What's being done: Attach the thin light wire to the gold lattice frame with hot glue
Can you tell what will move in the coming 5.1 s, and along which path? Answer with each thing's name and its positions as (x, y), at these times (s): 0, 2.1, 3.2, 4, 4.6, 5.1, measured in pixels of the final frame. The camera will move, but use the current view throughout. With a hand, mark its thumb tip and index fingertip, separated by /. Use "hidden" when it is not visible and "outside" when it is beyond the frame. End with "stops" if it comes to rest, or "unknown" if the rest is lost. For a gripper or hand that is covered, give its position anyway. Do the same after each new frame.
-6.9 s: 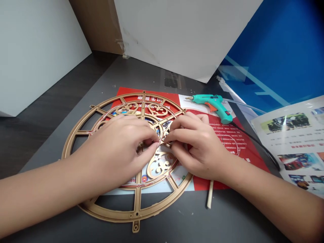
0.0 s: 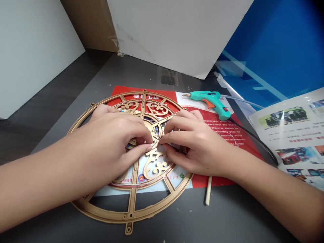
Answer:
left hand: (153, 140)/(149, 151) (143, 158)/(147, 157) (150, 141)/(151, 153) (151, 143)/(153, 154) (154, 143)/(152, 157) (154, 143)/(152, 156)
right hand: (164, 143)/(164, 152) (165, 142)/(158, 147) (162, 139)/(161, 146) (171, 144)/(163, 151) (162, 143)/(160, 150) (167, 140)/(160, 151)

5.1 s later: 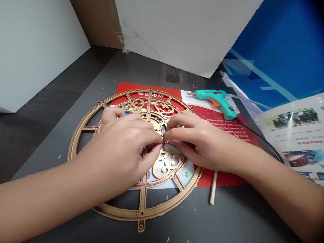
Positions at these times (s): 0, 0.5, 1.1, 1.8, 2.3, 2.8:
left hand: (159, 140)/(156, 153) (157, 141)/(157, 154) (159, 142)/(159, 152) (160, 144)/(158, 152) (159, 143)/(153, 153) (158, 159)/(150, 160)
right hand: (172, 138)/(165, 148) (175, 142)/(170, 153) (175, 141)/(172, 154) (175, 143)/(172, 155) (174, 142)/(167, 150) (175, 142)/(164, 147)

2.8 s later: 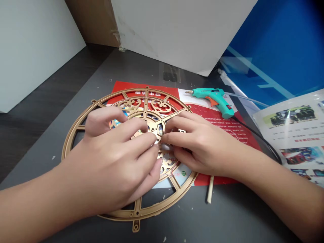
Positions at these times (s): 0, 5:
right hand: (171, 141)/(161, 147) (169, 138)/(167, 149)

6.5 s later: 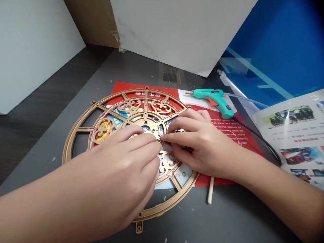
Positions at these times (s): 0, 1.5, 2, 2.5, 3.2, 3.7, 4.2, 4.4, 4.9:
thin light wire: (161, 142) (165, 142) (165, 139) (164, 140) (160, 142) (156, 147) (154, 148) (154, 149) (157, 147)
left hand: (155, 176)/(155, 174) (157, 168)/(154, 173) (153, 142)/(165, 140) (150, 147)/(159, 145) (147, 147)/(154, 156) (138, 149)/(150, 155) (134, 145)/(151, 147) (134, 147)/(152, 147) (138, 145)/(152, 152)
right hand: (170, 139)/(163, 145) (171, 140)/(171, 153) (170, 140)/(167, 151) (172, 141)/(169, 152) (174, 140)/(161, 148) (172, 141)/(155, 153) (170, 144)/(151, 155) (170, 145)/(153, 156) (172, 141)/(163, 152)

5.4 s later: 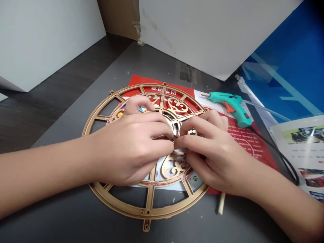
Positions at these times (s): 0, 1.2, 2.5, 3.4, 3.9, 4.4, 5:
left hand: (157, 145)/(162, 156) (159, 147)/(164, 156) (161, 146)/(160, 157) (141, 87)/(151, 83) (116, 64)/(119, 66) (116, 69)/(120, 75) (115, 75)/(117, 77)
right hand: (186, 142)/(175, 152) (190, 139)/(176, 147) (183, 135)/(173, 141) (220, 102)/(223, 115) (216, 108)/(218, 108) unknown

